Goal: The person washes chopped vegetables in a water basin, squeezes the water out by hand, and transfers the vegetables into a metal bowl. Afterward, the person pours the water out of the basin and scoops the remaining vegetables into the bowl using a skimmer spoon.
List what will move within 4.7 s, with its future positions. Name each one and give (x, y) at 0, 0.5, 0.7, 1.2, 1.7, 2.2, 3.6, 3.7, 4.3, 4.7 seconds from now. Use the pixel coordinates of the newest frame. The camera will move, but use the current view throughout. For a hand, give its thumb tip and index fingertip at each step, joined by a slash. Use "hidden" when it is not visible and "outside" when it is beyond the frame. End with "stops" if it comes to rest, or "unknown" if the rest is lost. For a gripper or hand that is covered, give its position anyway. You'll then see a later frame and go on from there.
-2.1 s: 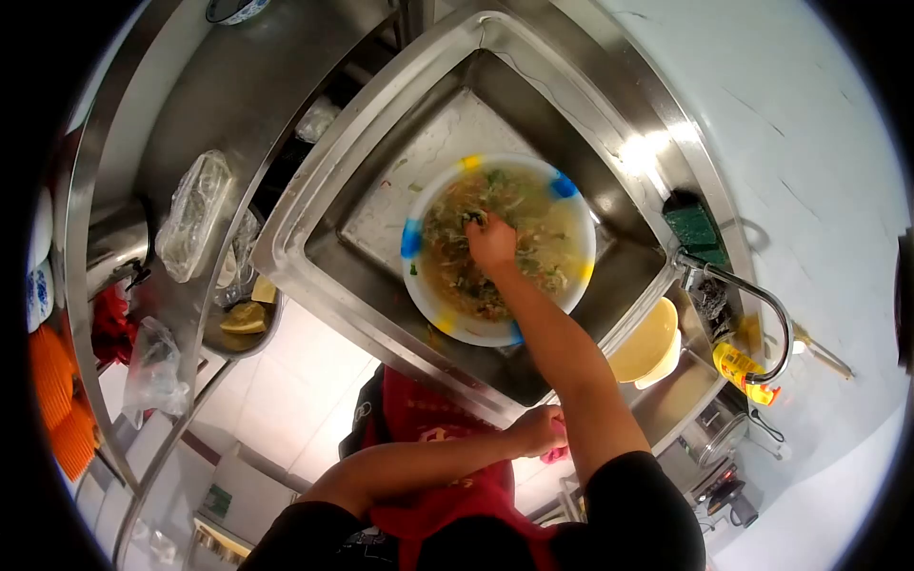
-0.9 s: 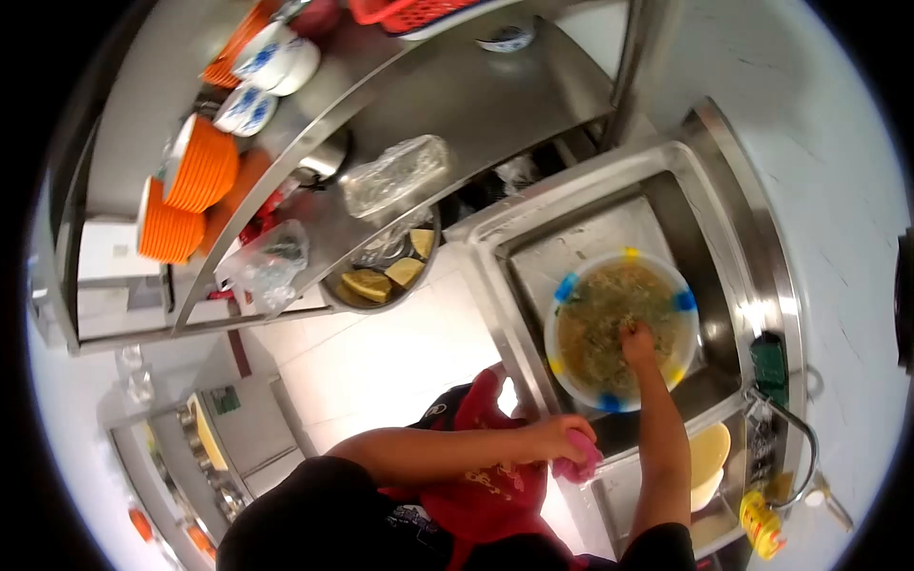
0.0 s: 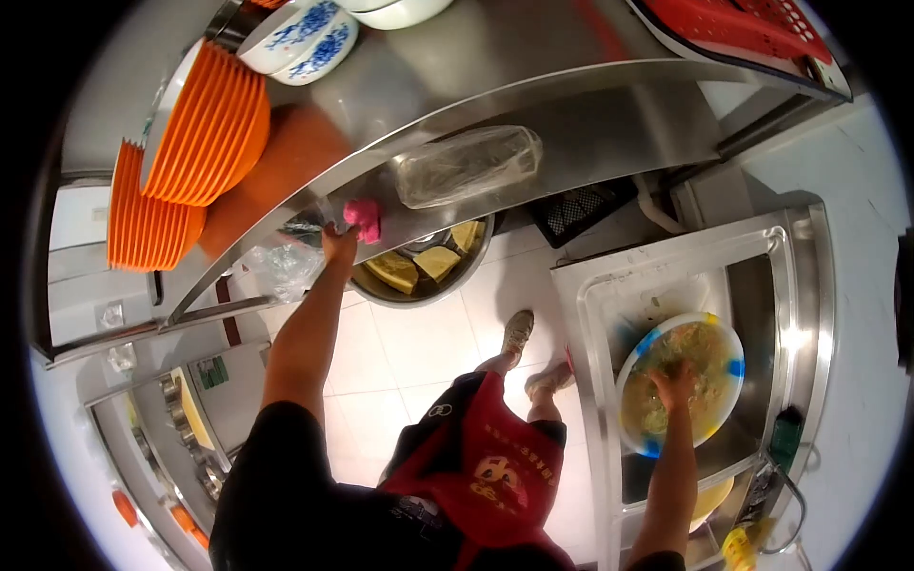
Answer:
left hand: (359, 226)/(340, 222) (642, 407)/(648, 395) (682, 394)/(691, 376) (683, 390)/(673, 357) (693, 378)/(669, 367) (670, 398)/(660, 368) (685, 376)/(685, 353) (692, 372)/(695, 344) (672, 388)/(654, 359) (686, 388)/(670, 363)
right hand: (662, 366)/(680, 355) (675, 375)/(676, 382) (677, 397)/(683, 384) (668, 386)/(686, 378) (694, 390)/(683, 396) (672, 408)/(684, 391) (710, 375)/(713, 372) (715, 385)/(718, 379) (668, 395)/(654, 401) (676, 395)/(665, 394)

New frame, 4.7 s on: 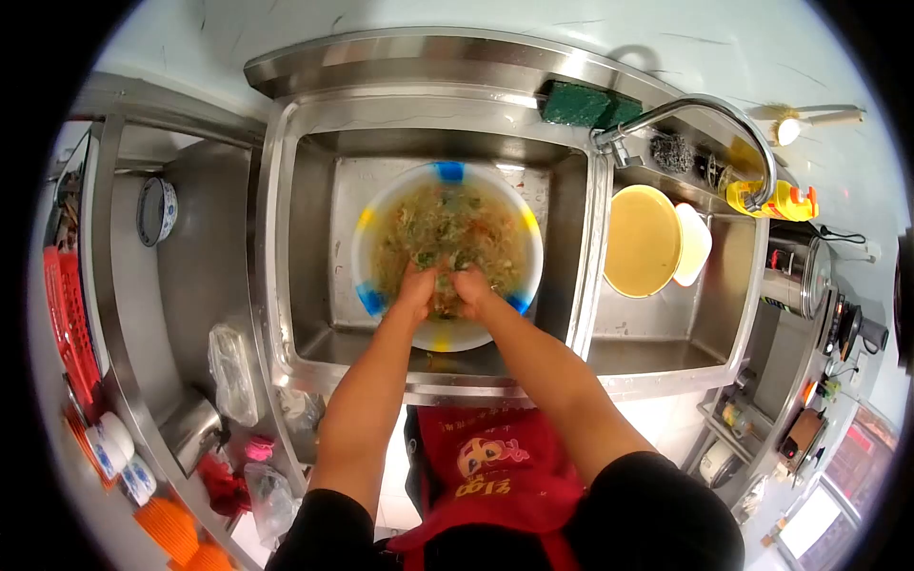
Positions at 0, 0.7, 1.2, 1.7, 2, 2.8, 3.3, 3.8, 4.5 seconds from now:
left hand: (437, 261)/(416, 263) (418, 242)/(414, 258) (430, 241)/(400, 245) (420, 241)/(414, 255) (428, 239)/(419, 238) (460, 242)/(448, 248) (445, 249)/(429, 253) (407, 233)/(404, 254) (439, 261)/(425, 241)
right hand: (449, 270)/(460, 270) (442, 259)/(475, 262) (439, 251)/(461, 216) (433, 250)/(455, 256) (440, 252)/(455, 240) (456, 255)/(475, 259) (450, 257)/(466, 257) (453, 233)/(469, 248) (464, 271)/(460, 253)

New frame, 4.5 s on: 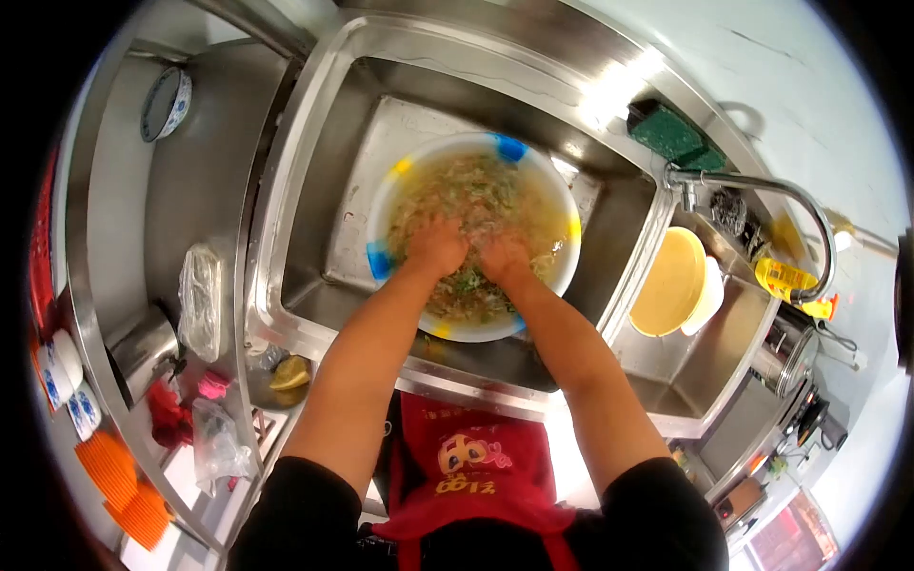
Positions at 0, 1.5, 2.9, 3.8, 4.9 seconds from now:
left hand: (466, 240)/(456, 213) (468, 213)/(453, 211) (402, 295)/(411, 280) (403, 274)/(414, 269) (460, 243)/(458, 209)
right hand: (486, 257)/(485, 236) (467, 237)/(473, 232) (497, 291)/(496, 264) (429, 345)/(432, 340) (514, 225)/(519, 203)

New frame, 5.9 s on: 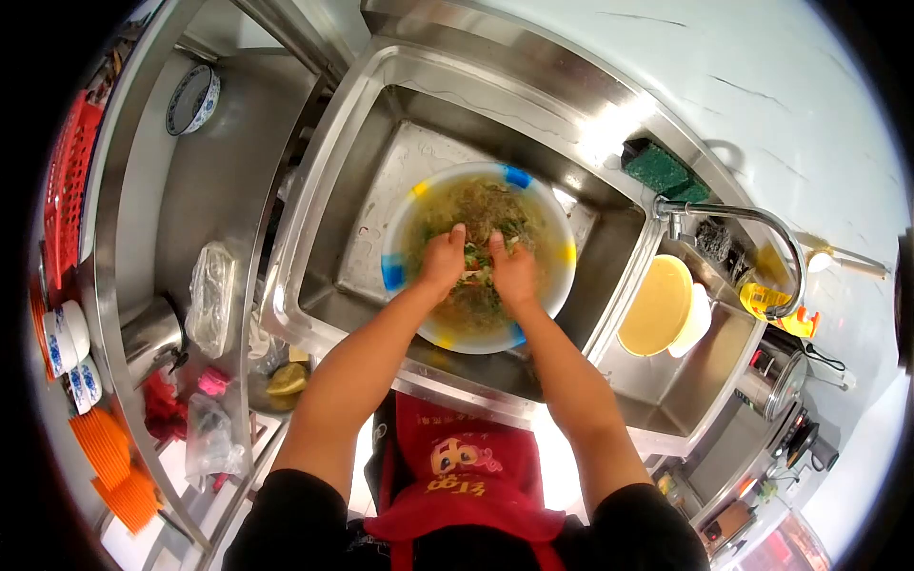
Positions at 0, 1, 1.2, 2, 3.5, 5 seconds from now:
left hand: (461, 230)/(461, 255) (476, 255)/(459, 250) (475, 241)/(458, 242) (460, 280)/(462, 251) (463, 338)/(478, 270) outside
right hand: (490, 240)/(500, 258) (464, 267)/(468, 261) (470, 262)/(478, 269) (482, 282)/(488, 258) (499, 352)/(510, 334) outside

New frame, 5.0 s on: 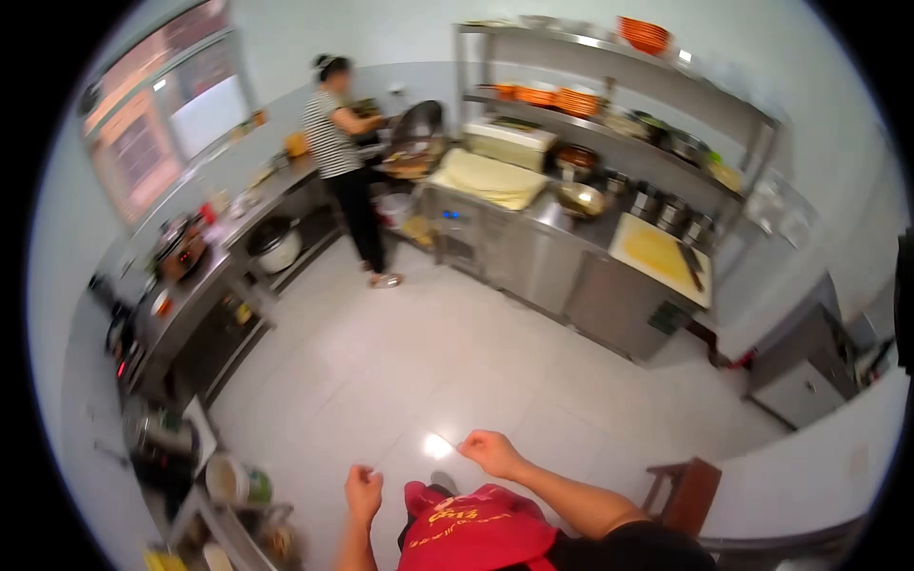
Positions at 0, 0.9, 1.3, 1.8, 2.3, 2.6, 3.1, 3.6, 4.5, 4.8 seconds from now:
metal bowl of chopped vegetables: (687, 147) (687, 147) (688, 143) (673, 151) (465, 277) (382, 385) (304, 525) outside outside outside
left hand: (377, 474)/(371, 476) (451, 307)/(450, 309) (491, 298)/(488, 305) (533, 261)/(529, 263) (470, 309)/(455, 299) (403, 421)/(373, 418) (335, 530)/(325, 543) outside outside outside
right hand: (458, 447)/(466, 453) (688, 163)/(686, 172) (701, 146)/(702, 154) (691, 172)/(691, 175) (510, 246)/(506, 239) (367, 390)/(350, 363) (308, 544)/(298, 543) outside outside outside

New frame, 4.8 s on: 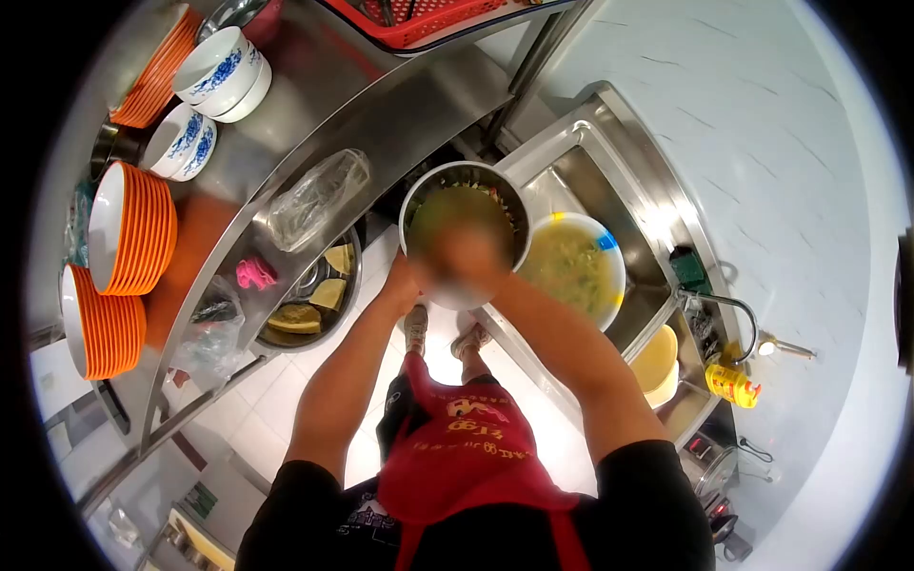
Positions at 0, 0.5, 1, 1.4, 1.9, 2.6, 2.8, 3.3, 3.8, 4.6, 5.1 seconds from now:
handful of wet chopped vegetables: hidden hidden hidden hidden hidden hidden hidden (547, 296) (554, 292) (611, 284) (611, 288)
left hand: (435, 268)/(430, 236) (424, 259)/(411, 241) (419, 264)/(398, 251) (409, 272)/(393, 243) (569, 300)/(573, 292) (568, 263)/(563, 254) (562, 270)/(556, 262) (550, 275)/(537, 276) (550, 274)/(550, 286) (603, 274)/(603, 283) (617, 288)/(613, 288)
right hand: (450, 241)/(446, 229) (466, 214)/(459, 209) (474, 224)/(471, 211) (477, 242)/(465, 216) (599, 287)/(599, 281) (577, 271)/(584, 263) (570, 278)/(573, 272) (564, 283)/(559, 288) (571, 281)/(569, 283) (616, 283)/(614, 275) (617, 289)/(613, 286)

